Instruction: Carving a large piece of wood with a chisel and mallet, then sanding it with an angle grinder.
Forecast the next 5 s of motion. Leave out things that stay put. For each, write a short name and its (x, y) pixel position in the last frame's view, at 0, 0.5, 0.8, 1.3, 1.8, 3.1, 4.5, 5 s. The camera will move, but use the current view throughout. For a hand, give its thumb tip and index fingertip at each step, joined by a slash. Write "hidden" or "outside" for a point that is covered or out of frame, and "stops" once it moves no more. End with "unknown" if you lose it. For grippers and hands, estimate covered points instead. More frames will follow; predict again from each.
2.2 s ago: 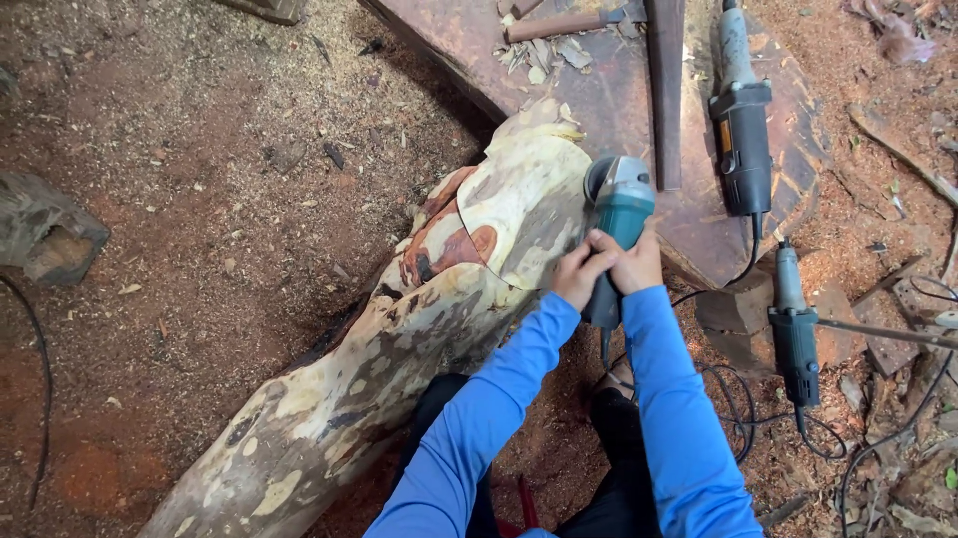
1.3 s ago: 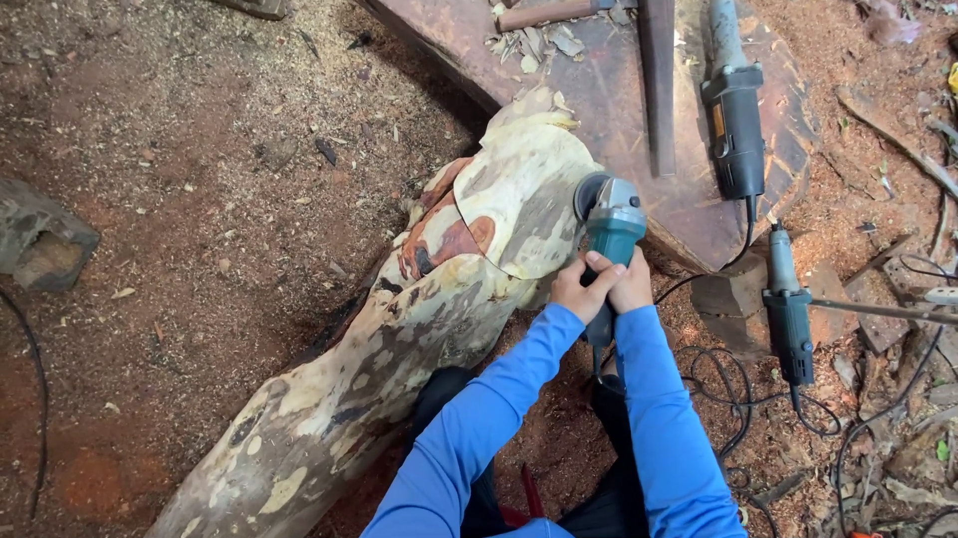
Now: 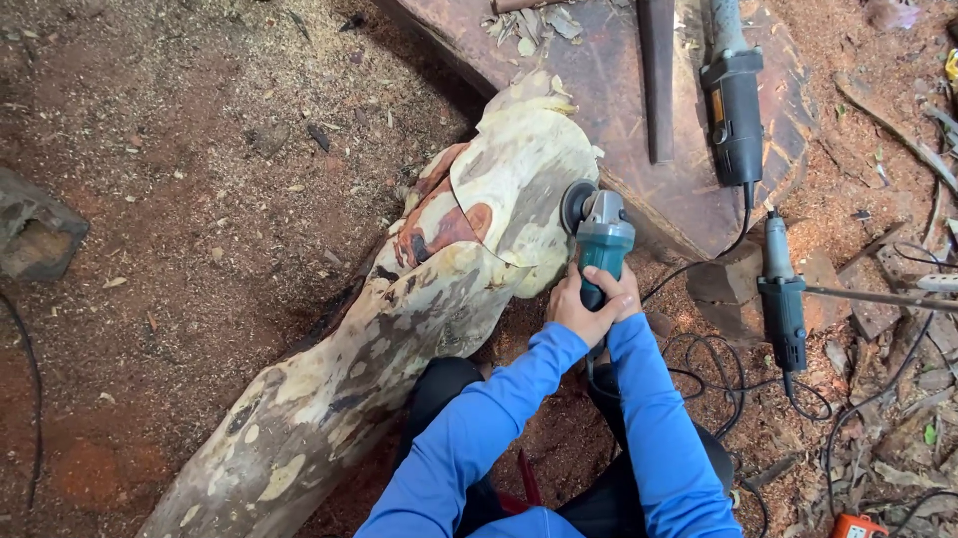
teal angle grinder: (602, 245) (599, 250) (604, 240) (605, 244) (603, 246) (596, 235) (596, 248) (600, 265)
left hand: (626, 292)/(570, 263) (628, 296)/(569, 268) (629, 287)/(571, 257) (633, 291)/(573, 260) (632, 292)/(575, 265) (624, 271)/(579, 256) (617, 280)/(581, 270) (620, 297)/(577, 282)

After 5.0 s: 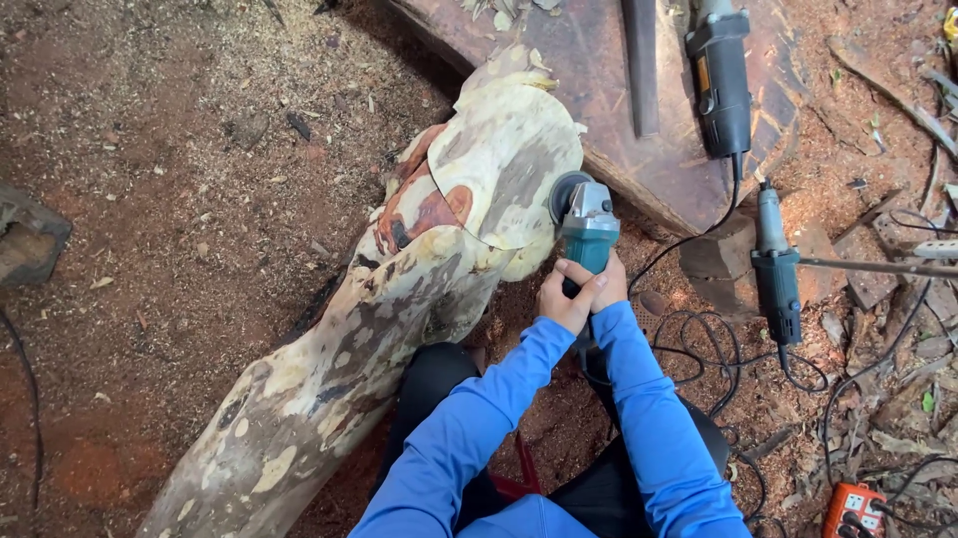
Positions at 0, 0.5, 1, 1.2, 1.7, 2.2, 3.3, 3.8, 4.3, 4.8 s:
teal angle grinder: (587, 241) (582, 246) (587, 247) (593, 246) (578, 259) (574, 265) (580, 266) (587, 260) (586, 248) (584, 249)
left hand: (607, 273)/(565, 259) (606, 281)/(559, 265) (606, 282)/(564, 266) (610, 285)/(570, 266) (607, 303)/(559, 278) (599, 309)/(557, 285) (605, 306)/(567, 285) (610, 300)/(571, 279) (603, 286)/(565, 267) (603, 291)/(560, 266)
right hand: (578, 258)/(577, 239) (562, 266)/(576, 248) (568, 264)/(580, 249) (577, 264)/(583, 252) (554, 281)/(573, 263) (551, 289)/(570, 272) (555, 286)/(572, 271) (561, 274)/(575, 265) (563, 265)/(579, 255) (560, 264)/(576, 253)

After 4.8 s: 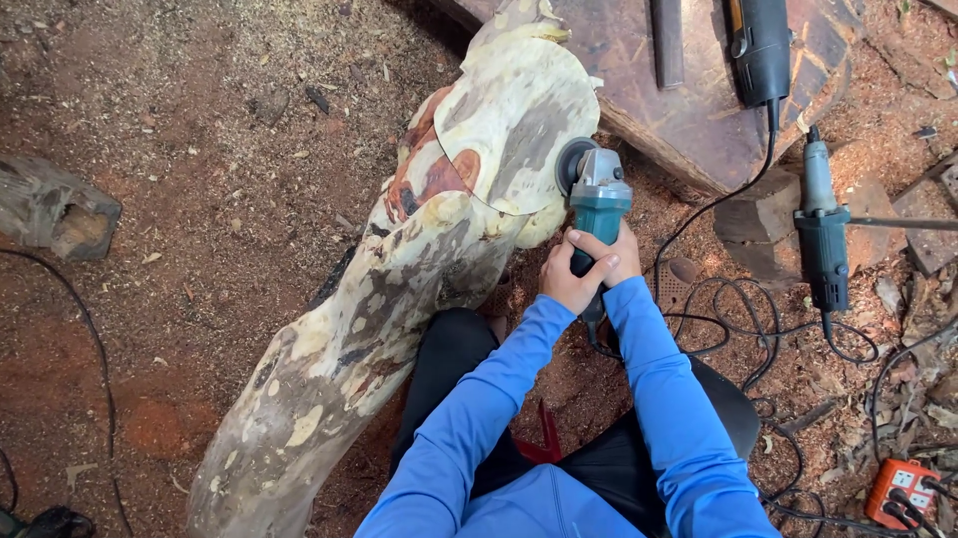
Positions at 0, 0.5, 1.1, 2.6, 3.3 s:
teal angle grinder: (597, 211) (601, 216) (598, 225) (607, 120) (756, 167)
left hand: (614, 254)/(573, 229) (617, 260)/(574, 231) (617, 271)/(570, 239) (612, 136)/(611, 169) (861, 274)/(777, 272)
right hand: (573, 227)/(591, 217) (574, 232)/(592, 224) (573, 242)/(592, 233) (586, 156)/(612, 135) (750, 169)/(734, 174)

